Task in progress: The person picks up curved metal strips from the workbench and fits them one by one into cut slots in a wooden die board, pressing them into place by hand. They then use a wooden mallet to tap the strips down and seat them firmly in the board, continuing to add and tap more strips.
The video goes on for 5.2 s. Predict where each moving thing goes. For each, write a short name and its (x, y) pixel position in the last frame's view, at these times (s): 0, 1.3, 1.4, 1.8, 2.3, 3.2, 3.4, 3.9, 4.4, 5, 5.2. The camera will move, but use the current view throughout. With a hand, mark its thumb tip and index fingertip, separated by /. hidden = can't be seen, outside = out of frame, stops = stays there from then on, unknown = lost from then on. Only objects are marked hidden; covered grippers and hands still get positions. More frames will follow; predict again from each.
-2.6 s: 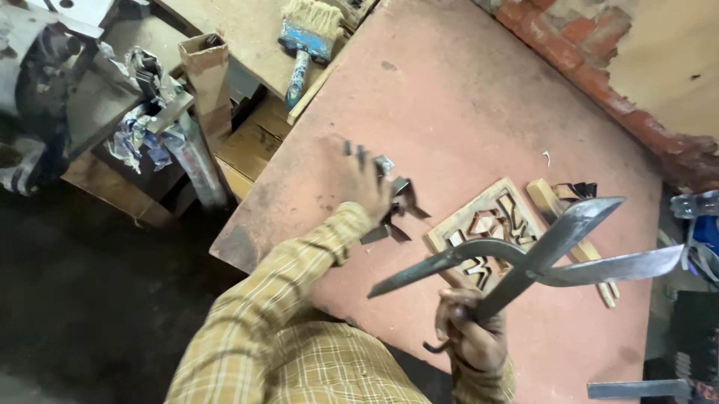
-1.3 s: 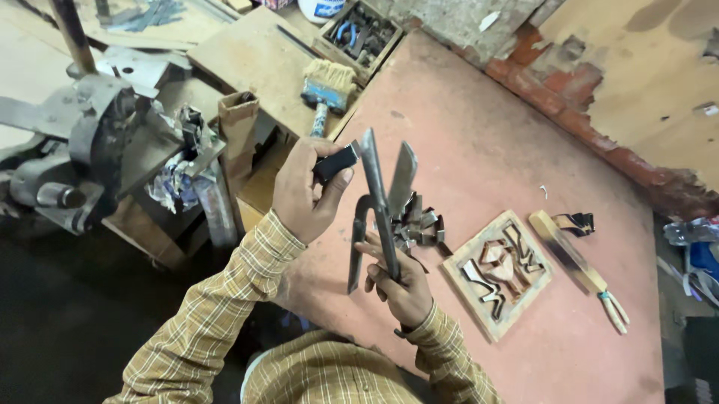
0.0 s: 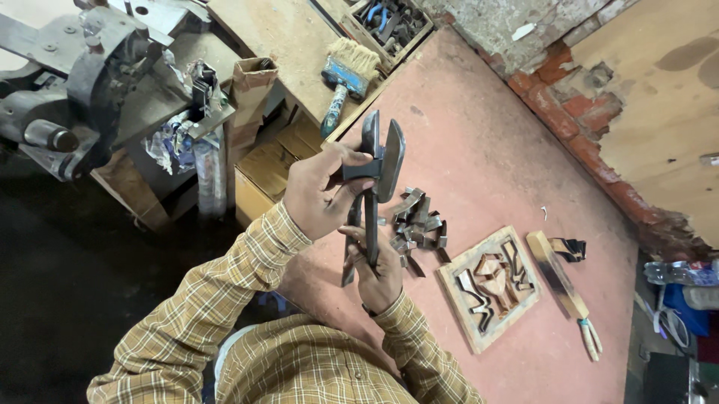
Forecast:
large metal shears: (372, 191) (356, 211) (354, 214) (345, 225) (347, 222) (342, 214) (344, 212) (327, 209) (359, 193) (351, 203) (351, 203)
bent dark metal strip: (361, 171) (351, 195) (350, 197) (346, 200) (354, 203) (340, 197) (341, 198) (328, 188) (291, 87) (315, 288) (339, 367)
left hand: (366, 181)/(361, 160) (353, 203)/(351, 188) (350, 205)/(350, 188) (348, 206)/(341, 191) (361, 208)/(355, 190) (342, 199)/(347, 177) (339, 205)/(342, 183) (332, 194)/(329, 175) (288, 105)/(267, 84) (314, 285)/(317, 278) (339, 355)/(336, 350)
right hand: (353, 247)/(344, 229) (320, 282)/(335, 244) (320, 289)/(333, 244) (316, 289)/(328, 257) (319, 276)/(333, 257) (321, 263)/(339, 247) (314, 284)/(331, 247) (308, 279)/(323, 254) (328, 280)/(338, 267) (339, 311)/(356, 290) (346, 362)/(353, 348)

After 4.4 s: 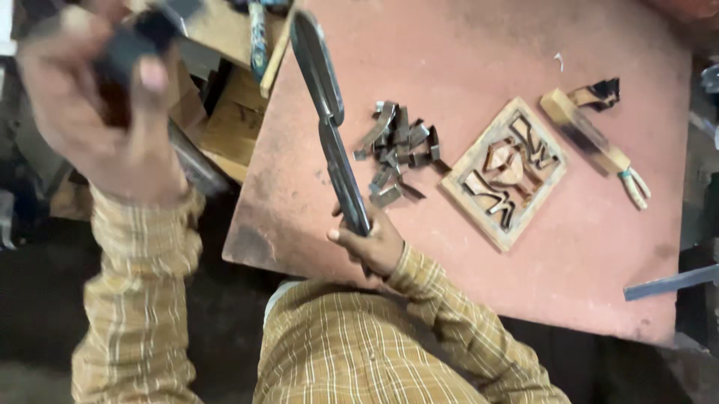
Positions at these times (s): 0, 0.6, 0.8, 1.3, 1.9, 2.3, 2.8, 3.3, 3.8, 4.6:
bent dark metal strip: (144, 39) (320, 253) (371, 322) outside (661, 382) outside (718, 388) (712, 371) outside outside
flat file with wooden handle: hidden hidden hidden hidden outside outside outside (713, 365) stops
left hand: (154, 69)/(110, 49) (317, 252)/(320, 241) (368, 310)/(366, 303) outside (650, 373)/(655, 369) outside (710, 390)/(711, 386) (709, 374)/(702, 366) outside outside
right hand: (333, 237)/(340, 219) (351, 272)/(360, 245) (377, 317)/(379, 302) outside outside outside outside outside outside outside

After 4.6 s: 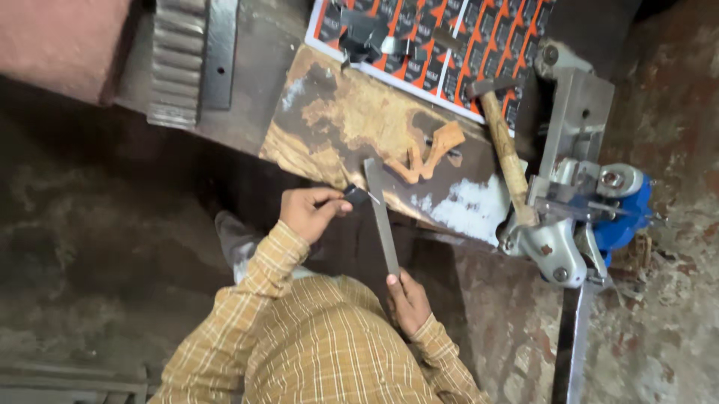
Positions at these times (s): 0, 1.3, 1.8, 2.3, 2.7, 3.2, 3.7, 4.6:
bent dark metal strip: (356, 196) (337, 215) (168, 195) outside outside (360, 35) (24, 75) outside
flat file with wooden handle: (384, 230) (372, 175) (283, 17) (283, 17) (283, 17) (283, 17) (283, 17) hidden
W-shaped wooden piece: (427, 155) (427, 155) (427, 155) (427, 155) (427, 155) (427, 155) (421, 136) outside
curved dark metal strip: hidden hidden hidden hidden outside (371, 2) (4, 44) outside
short folded metal strip: hidden hidden hidden hidden hidden (355, 55) (49, 125) outside
small angled metal strip: hidden hidden hidden hidden hidden (368, 45) (40, 93) outside
left hand: (348, 201)/(348, 195) (323, 220)/(320, 218) (223, 240)/(231, 187) (370, 53)/outside outside outside/(364, 3) (8, 60)/(66, 72) outside
right hand: (388, 275)/(381, 281) (363, 218)/(360, 211) outside outside outside (447, 91)/(452, 78) (387, 168)/(426, 107) outside

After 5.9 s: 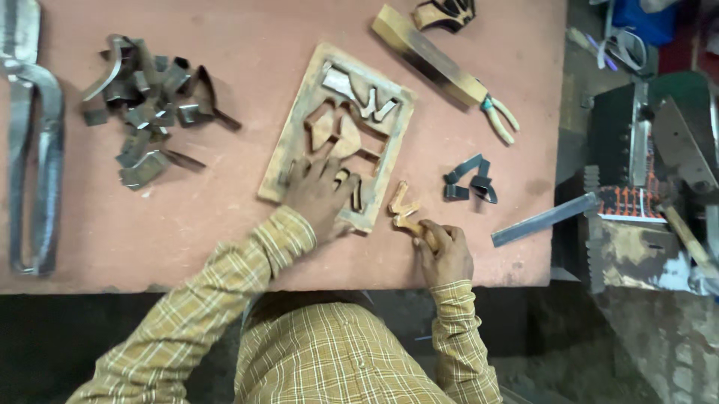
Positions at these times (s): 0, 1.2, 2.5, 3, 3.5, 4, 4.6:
bent dark metal strip: (483, 177) (483, 177) (483, 177) (487, 173) (497, 168) (363, 177) (371, 194)
W-shaped wooden piece: (409, 218) (351, 188) (352, 193) (366, 237) (378, 230) stops
wooden die board: (337, 137) (355, 172) stops
left hand: (344, 230)/(353, 175) (344, 292)/(334, 262) (323, 235)/(317, 201) (335, 273)/(341, 239) (352, 257)/(341, 227) (355, 211)/(356, 183) (361, 188)/(384, 175)
right hand: (416, 240)/(425, 221) (384, 199)/(378, 176) (379, 208)/(382, 179) (478, 194)/(481, 182) (500, 190)/(497, 180) (371, 189)/(378, 175) (374, 177)/(387, 164)

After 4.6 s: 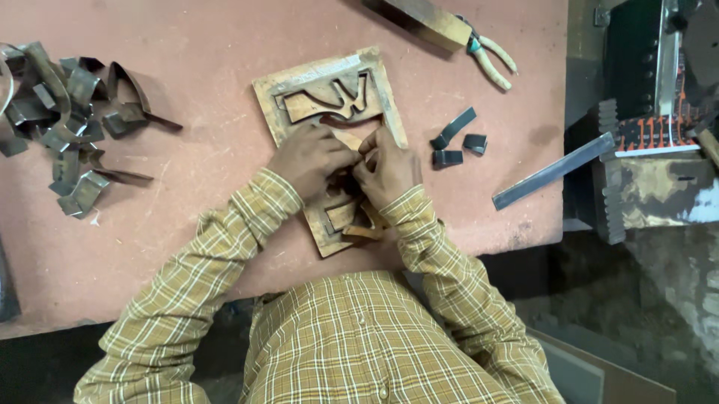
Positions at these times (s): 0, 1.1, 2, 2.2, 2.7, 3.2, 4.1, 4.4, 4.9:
bent dark metal strip: (351, 174) (364, 174) (365, 168) (367, 165) (368, 161) (367, 164) hidden hidden hidden
curved dark metal strip: (454, 128) (454, 128) (454, 128) (454, 128) (454, 128) (454, 128) (454, 128) (454, 128) (340, 191)
left hand: (339, 169)/(362, 151) (343, 173)/(347, 170) (336, 180)/(326, 176) (343, 177)/(343, 167) (352, 182)/(349, 164) (330, 179)/(336, 170) (333, 207)/(329, 179) (353, 251)/(336, 191) (316, 209)/(309, 170)
right hand: (350, 155)/(363, 139) (367, 139)/(372, 140) (372, 140)/(371, 140) (375, 139)/(371, 139) (374, 138)/(371, 134) (377, 139)/(381, 140) (499, 124)/(506, 106) (467, 137)/(453, 113) (372, 182)/(359, 173)

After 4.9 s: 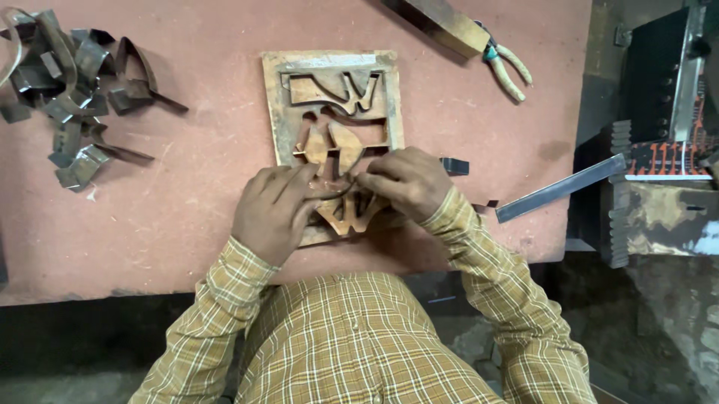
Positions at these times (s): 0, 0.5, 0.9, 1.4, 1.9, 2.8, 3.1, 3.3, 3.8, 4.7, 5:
curved dark metal strip: (343, 189) (339, 185) (339, 185) (336, 174) hidden hidden hidden hidden hidden hidden hidden
left hand: (316, 205)/(313, 165) (291, 167)/(298, 142) (297, 133)/(295, 132) (301, 165)/(268, 129) (317, 169)/(277, 135) (282, 130)/(282, 117) (290, 158)/(295, 149) (261, 134)/(257, 126) (281, 140)/(275, 130) (296, 147)/(286, 118) (299, 159)/(288, 125)
right hand: (376, 182)/(364, 172) (366, 189)/(347, 178) (365, 178)/(343, 171) (334, 147)/(332, 135) (331, 166)/(329, 129) (328, 163)/(328, 126) (331, 162)/(332, 122) (323, 162)/(324, 121) (349, 167)/(356, 131) (319, 145)/(317, 137) (319, 148)/(320, 138)

